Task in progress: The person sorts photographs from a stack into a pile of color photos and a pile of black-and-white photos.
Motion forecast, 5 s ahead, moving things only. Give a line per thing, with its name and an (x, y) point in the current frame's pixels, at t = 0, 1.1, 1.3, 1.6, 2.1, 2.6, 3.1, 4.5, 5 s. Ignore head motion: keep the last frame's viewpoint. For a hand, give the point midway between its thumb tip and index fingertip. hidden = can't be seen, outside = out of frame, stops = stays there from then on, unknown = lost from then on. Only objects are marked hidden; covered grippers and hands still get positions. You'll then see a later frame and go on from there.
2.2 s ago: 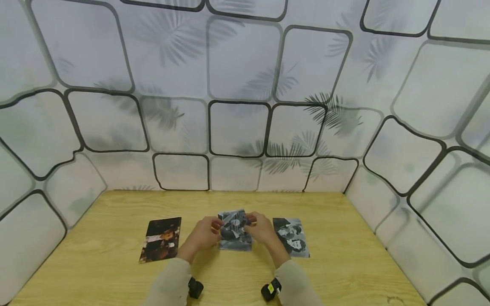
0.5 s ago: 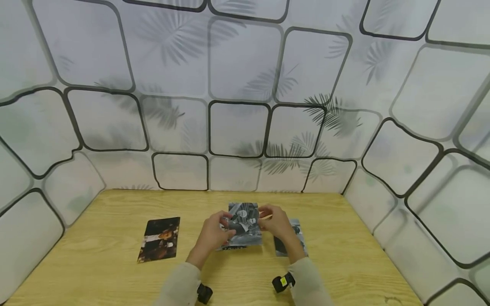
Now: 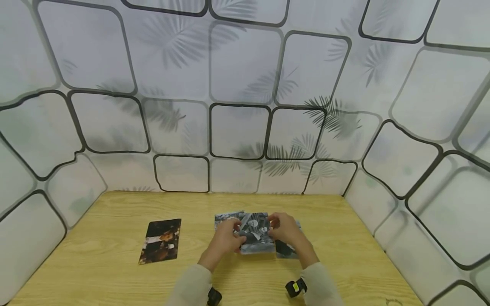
dark black-and-white photo of people: (256, 232) (285, 234) (287, 235) (289, 237) stops
left hand: (245, 231) (271, 233) (273, 234) (275, 234) (276, 237) (278, 238) (279, 238) (250, 229) (226, 225)
right hand: (267, 227) (294, 230) (297, 231) (298, 232) (296, 232) (295, 233) (295, 234) (284, 225) (255, 228)

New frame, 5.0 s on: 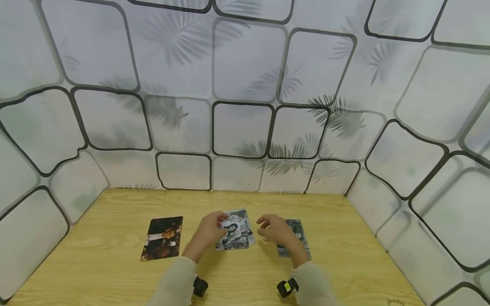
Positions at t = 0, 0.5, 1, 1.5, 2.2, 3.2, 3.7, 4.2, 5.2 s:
black-and-white photo of a long-haired person: (234, 229) (232, 230) (231, 230) (231, 230) (232, 230) (243, 234) (258, 234) (270, 232) (291, 236)
left hand: (228, 223) (218, 228) (218, 230) (221, 228) (221, 229) (230, 231) (244, 231) (257, 228) (277, 231)
right hand: (257, 227) (244, 225) (242, 226) (244, 225) (244, 227) (255, 231) (268, 229) (280, 227) (302, 230)

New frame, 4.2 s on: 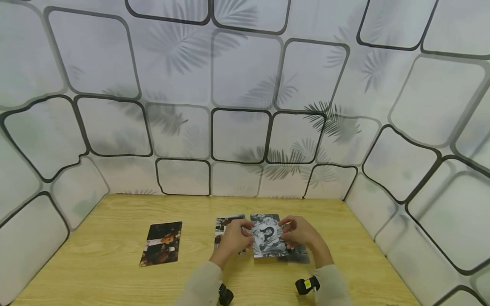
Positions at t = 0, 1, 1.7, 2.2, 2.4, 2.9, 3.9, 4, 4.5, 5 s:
black-and-white photo of a long-haired person: (268, 235) (289, 239) stops
left hand: (255, 232) (276, 235) (275, 238) (275, 239) (275, 239) (275, 237) (240, 224) (237, 224) (225, 223) (217, 227)
right hand: (279, 231) (301, 234) (302, 239) (301, 239) (302, 238) (301, 235) (270, 228) (267, 229) (253, 229) (243, 230)

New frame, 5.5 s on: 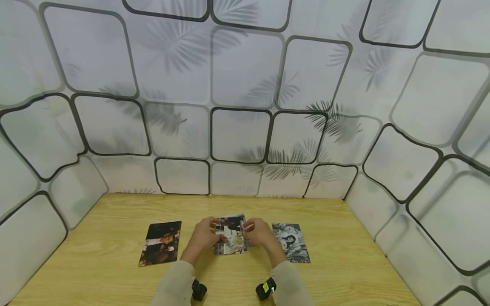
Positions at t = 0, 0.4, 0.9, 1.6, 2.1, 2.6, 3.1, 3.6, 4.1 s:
bright color photo: (230, 235) (232, 235) (231, 235) (226, 238) (219, 240) (204, 237) (192, 237) (176, 238) (167, 239)
left hand: (220, 229) (218, 233) (216, 234) (211, 236) (204, 238) (191, 236) (177, 236) (162, 234) (153, 237)
right hand: (242, 231) (243, 233) (241, 234) (238, 237) (230, 238) (218, 237) (206, 236) (193, 237) (183, 238)

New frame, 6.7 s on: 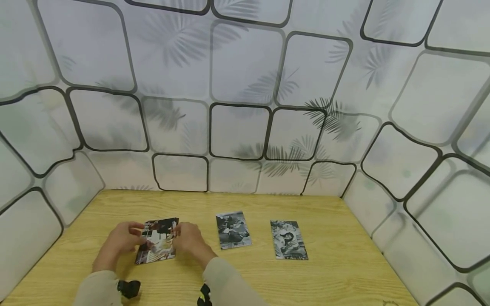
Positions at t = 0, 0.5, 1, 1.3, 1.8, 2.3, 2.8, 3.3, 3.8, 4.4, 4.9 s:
gray black-and-white photo: (234, 229) (234, 229) (234, 229) (234, 229) (234, 230) (234, 229) (235, 231) (240, 232) (247, 235) (256, 236) (270, 235)
left hand: (145, 234) (169, 227) (194, 228) (209, 227) (218, 228) (219, 228) (221, 231) (226, 232) (234, 234) (243, 235) (257, 234)
right hand: (174, 236) (191, 228) (216, 220) (230, 218) (242, 220) (243, 222) (245, 225) (250, 227) (257, 230) (266, 231) (279, 230)

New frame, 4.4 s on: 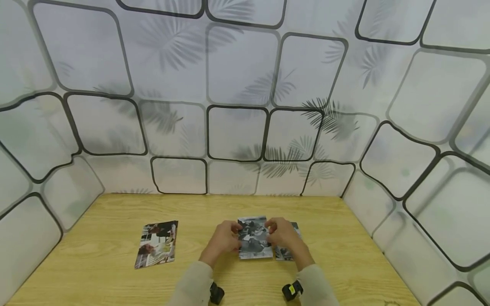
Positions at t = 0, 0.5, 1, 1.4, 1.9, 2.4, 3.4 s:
gray black-and-white photo: (254, 237) (268, 237) (278, 237) (286, 238) stops
left hand: (242, 237) (256, 236) (265, 235) (270, 236) (274, 239) stops
right hand: (266, 233) (279, 231) (289, 232) (295, 232) (299, 234) stops

